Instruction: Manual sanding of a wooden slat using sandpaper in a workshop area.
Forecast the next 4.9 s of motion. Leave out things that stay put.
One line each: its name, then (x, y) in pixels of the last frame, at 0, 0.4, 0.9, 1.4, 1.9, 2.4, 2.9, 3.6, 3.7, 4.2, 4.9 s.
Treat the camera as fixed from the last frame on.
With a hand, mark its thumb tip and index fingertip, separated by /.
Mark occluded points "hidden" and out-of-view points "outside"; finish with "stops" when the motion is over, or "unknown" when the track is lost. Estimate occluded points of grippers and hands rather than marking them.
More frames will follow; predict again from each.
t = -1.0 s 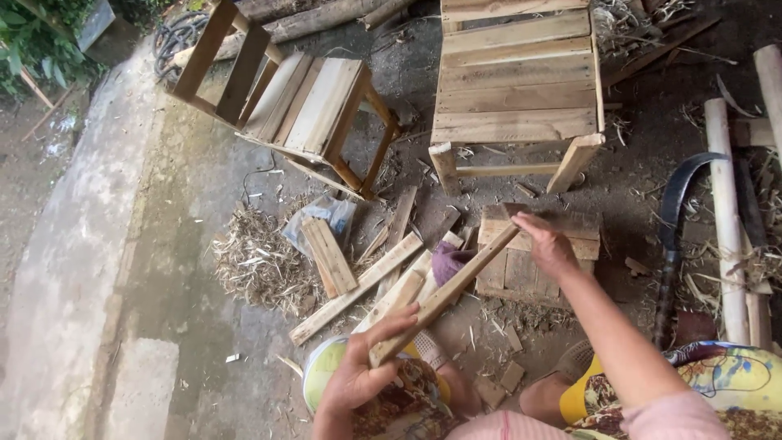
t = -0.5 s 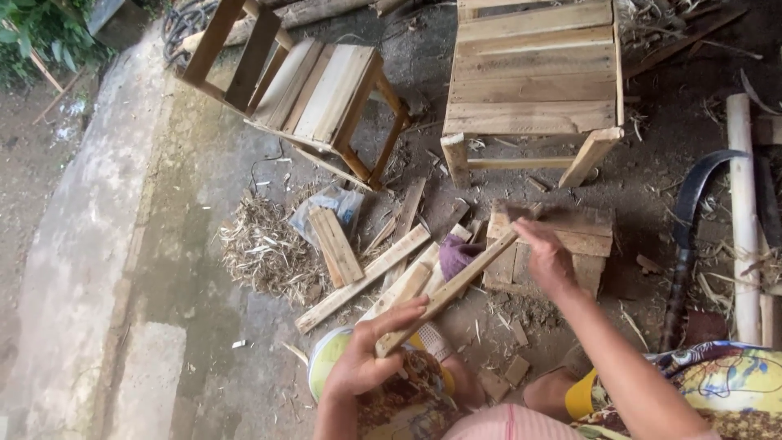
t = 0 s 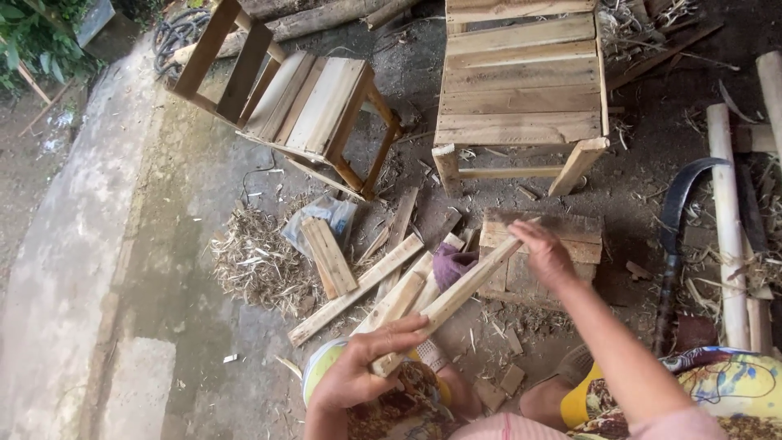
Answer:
long pale wooden slat: (450, 301) (447, 285) (435, 272) (431, 271) (439, 275) (443, 258) (433, 258) (437, 262) (435, 262) (436, 268) (450, 288)
dark reddish-brown sandpaper piece: (513, 224) (538, 211) (456, 239) (528, 226) (471, 245) (469, 244) (532, 221) (462, 233) (490, 231) (533, 236) (498, 246)
left hand: (390, 377)/(428, 341) (383, 341)/(393, 322) (365, 313)/(366, 290) (369, 319)/(366, 285) (392, 312)/(378, 281) (410, 275)/(384, 263) (382, 266)/(368, 271) (370, 268)/(370, 272) (371, 269)/(368, 271) (375, 276)/(366, 277) (393, 302)/(383, 296)
right hand: (525, 235)/(506, 231) (542, 233)/(533, 214) (472, 269)/(455, 253) (532, 255)/(523, 231) (493, 273)/(474, 253) (479, 279)/(463, 255) (534, 256)/(524, 228) (475, 266)/(456, 248) (499, 263)/(482, 242) (534, 264)/(522, 239) (509, 272)/(492, 256)

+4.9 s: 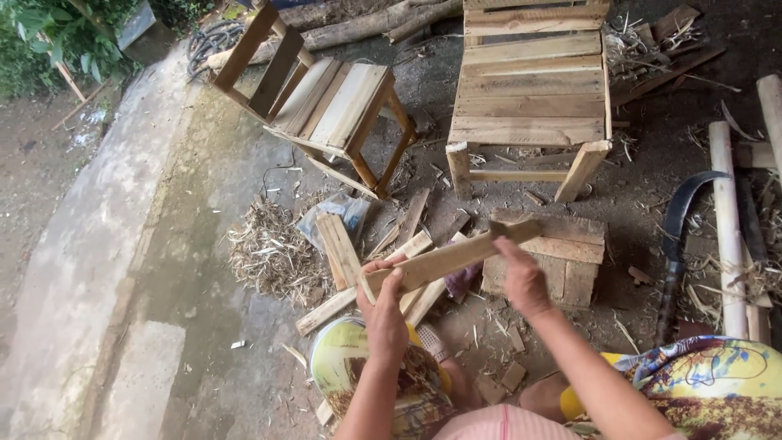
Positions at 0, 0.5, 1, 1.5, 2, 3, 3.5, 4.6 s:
long pale wooden slat: (452, 258) (456, 243) (602, 232) (518, 240) (474, 240) (462, 249) (460, 264) (462, 262)
dark reddish-brown sandpaper piece: (499, 232) (535, 247) (605, 224) (551, 227) (499, 229) (485, 244) (479, 250) (584, 222)
left hand: (399, 268)/(390, 264) (353, 281)/(351, 267) (379, 276)/(344, 268) (536, 246)/(536, 209) (429, 217)/(422, 204) (398, 269)/(399, 261) (399, 270)/(396, 258) (397, 278)/(356, 240)
right hand: (509, 257)/(493, 242) (557, 257)/(552, 248) (627, 243)/(631, 228) (533, 265)/(514, 261) (507, 250)/(495, 231) (491, 264)/(478, 250) (493, 275)/(482, 258) (613, 235)/(589, 226)

